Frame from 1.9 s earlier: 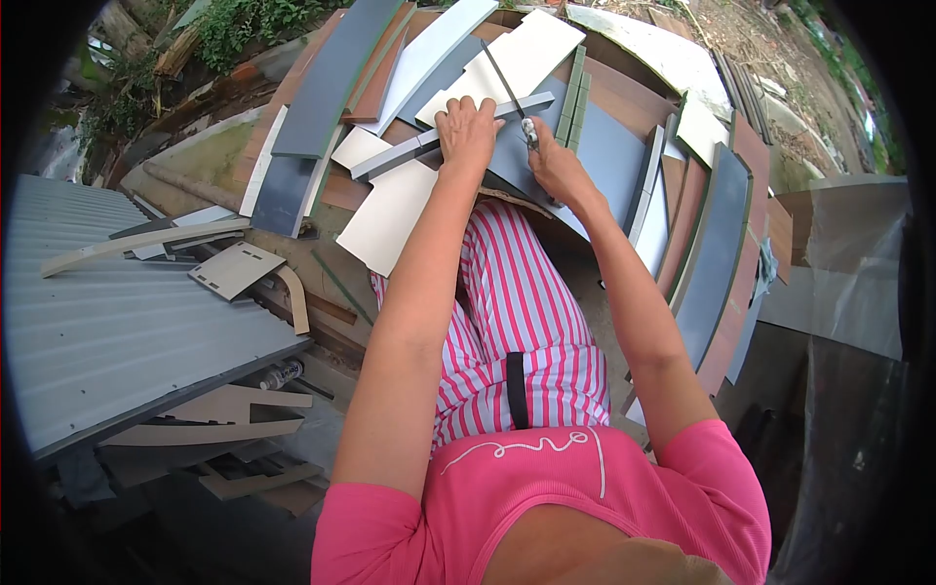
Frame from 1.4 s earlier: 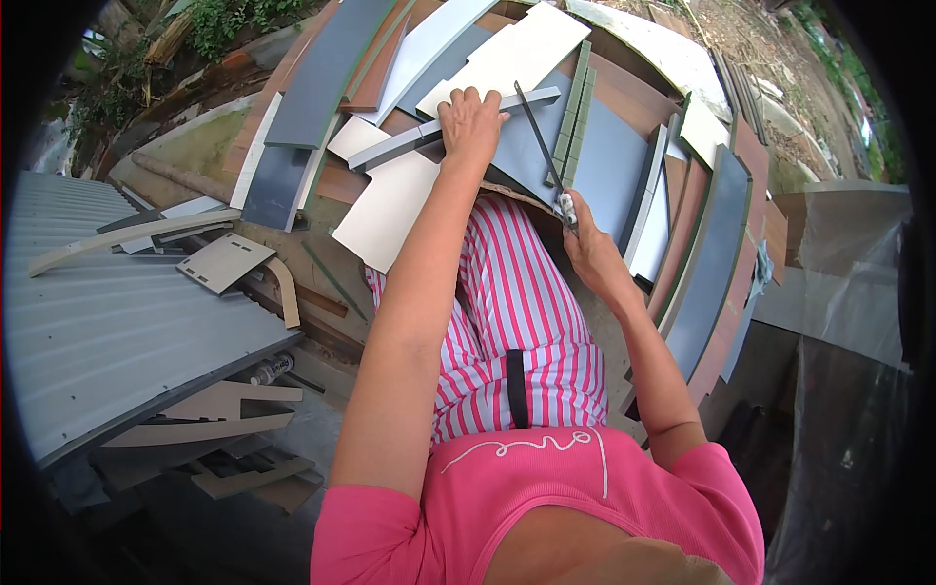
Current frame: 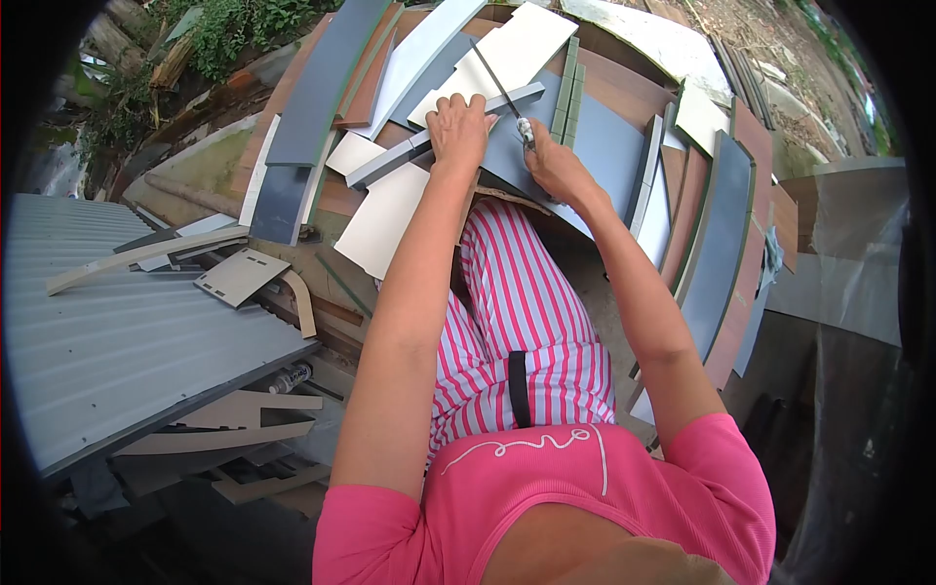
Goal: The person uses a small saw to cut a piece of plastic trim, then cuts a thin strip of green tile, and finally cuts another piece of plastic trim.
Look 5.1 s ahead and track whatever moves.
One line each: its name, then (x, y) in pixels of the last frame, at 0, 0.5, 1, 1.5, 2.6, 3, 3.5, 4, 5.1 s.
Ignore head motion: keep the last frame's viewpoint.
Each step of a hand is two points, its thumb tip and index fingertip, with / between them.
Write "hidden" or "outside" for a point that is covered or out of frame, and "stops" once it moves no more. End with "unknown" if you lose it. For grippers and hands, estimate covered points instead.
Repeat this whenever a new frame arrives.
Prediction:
small hand saw: (513, 111) (541, 155) (517, 117) (520, 126) (512, 100) (504, 91) (540, 148) (521, 119) (535, 145)
right hand: (534, 156)/(536, 126) (557, 208)/(561, 174) (527, 162)/(535, 131) (537, 174)/(541, 149) (522, 144)/(528, 122) (522, 133)/(528, 109) (560, 198)/(564, 168) (540, 164)/(543, 136) (554, 194)/(557, 162)

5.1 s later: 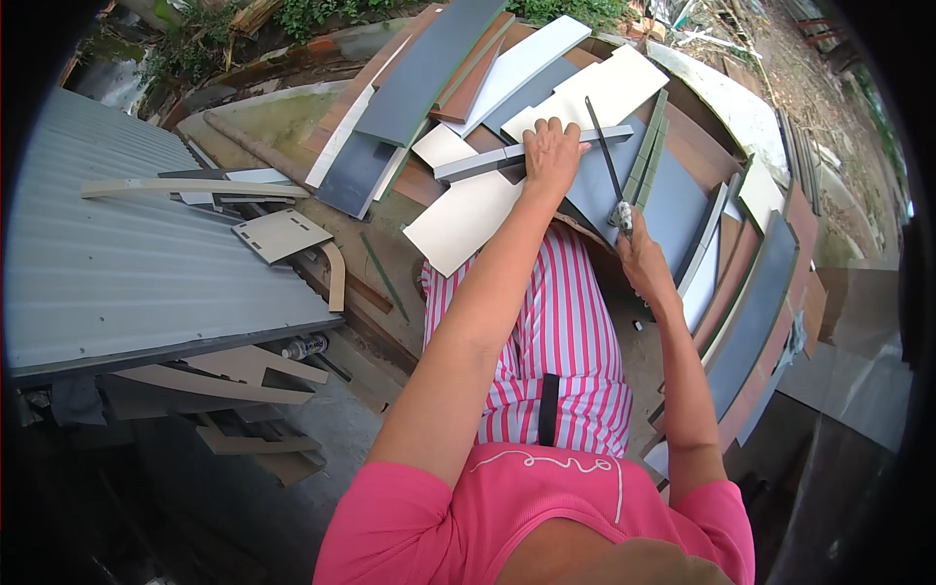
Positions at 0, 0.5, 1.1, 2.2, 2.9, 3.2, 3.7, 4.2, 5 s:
small hand saw: (616, 186) (603, 141) (618, 177) (605, 158) (616, 183) (606, 164) (612, 183) (614, 177) (609, 171)
left hand: (587, 146)/(568, 136) (585, 142)/(566, 133) (582, 139)/(563, 131) (579, 139)/(561, 130) (574, 134)/(556, 127) (571, 133)/(554, 126) (573, 135)/(554, 128) (572, 132)/(554, 127) (568, 128)/(550, 123)
right hand: (623, 235)/(631, 206) (614, 182)/(618, 162) (627, 223)/(633, 199) (616, 209)/(621, 184) (628, 234)/(635, 208) (615, 210)/(622, 188) (622, 236)/(631, 210) (625, 222)/(632, 201) (620, 217)/(624, 199)

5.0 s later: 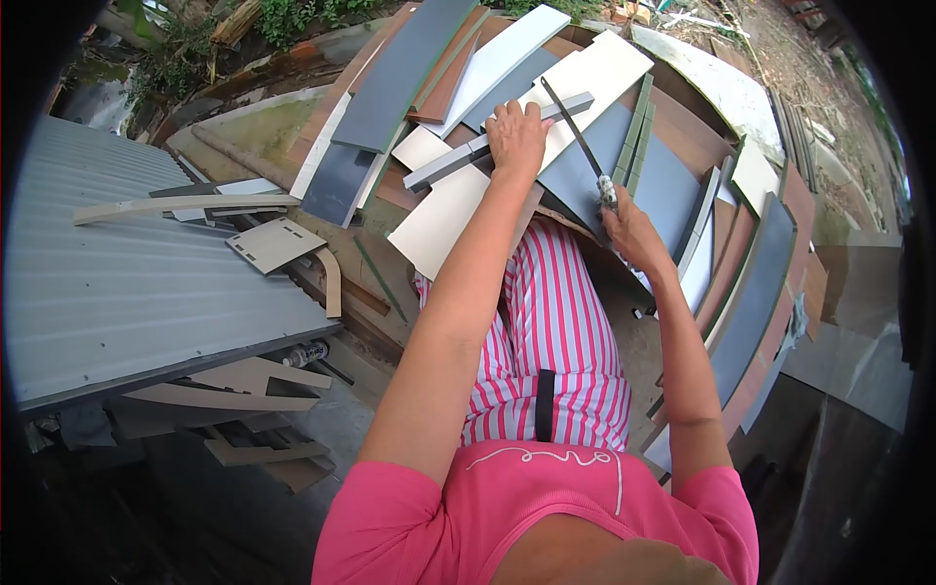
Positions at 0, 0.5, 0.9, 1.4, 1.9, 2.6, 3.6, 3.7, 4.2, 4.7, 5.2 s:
small hand saw: (594, 162) (592, 171) (581, 152) (592, 168) (590, 168) (587, 166) (583, 156) (588, 170) (592, 170) (595, 181) (592, 181)
right hand: (607, 210)/(612, 190) (603, 219)/(610, 197) (594, 202)/(600, 184) (604, 217)/(610, 196) (602, 218)/(609, 196) (596, 220)/(602, 199) (594, 206)/(602, 192) (599, 219)/(607, 204) (604, 220)/(610, 210) (606, 228)/(613, 212) (604, 231)/(612, 216)

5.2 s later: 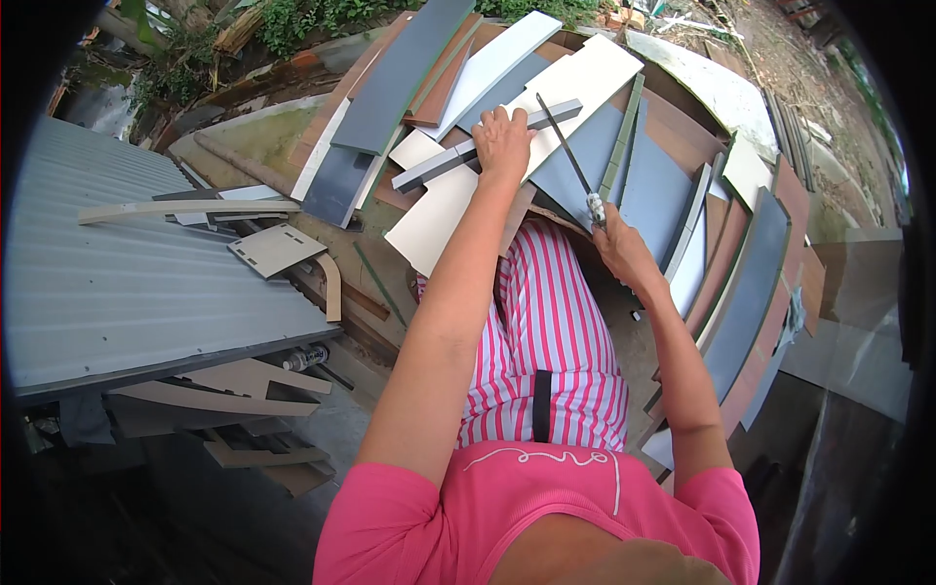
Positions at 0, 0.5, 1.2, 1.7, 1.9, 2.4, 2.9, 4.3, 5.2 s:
small hand saw: (584, 178) (578, 175) (585, 186) (583, 187) (581, 180) (581, 181) (581, 183) (571, 183) (648, 258)
gray plastic trim strip: (487, 143) (485, 146) (485, 147) (483, 148) (481, 150) (482, 151) (481, 151) (477, 163) (549, 192)
left hand: (533, 132)/(517, 123) (530, 136)/(516, 125) (529, 136)/(515, 125) (526, 138)/(512, 127) (527, 138)/(513, 127) (528, 138)/(512, 128) (527, 139)/(511, 129) (522, 151)/(508, 141) (592, 186)/(584, 172)
right hand: (596, 227)/(604, 213) (592, 222)/(597, 208) (599, 233)/(605, 214) (596, 233)/(602, 218) (595, 225)/(601, 212) (598, 230)/(605, 213) (597, 230)/(601, 213) (586, 229)/(593, 215) (655, 313)/(664, 290)

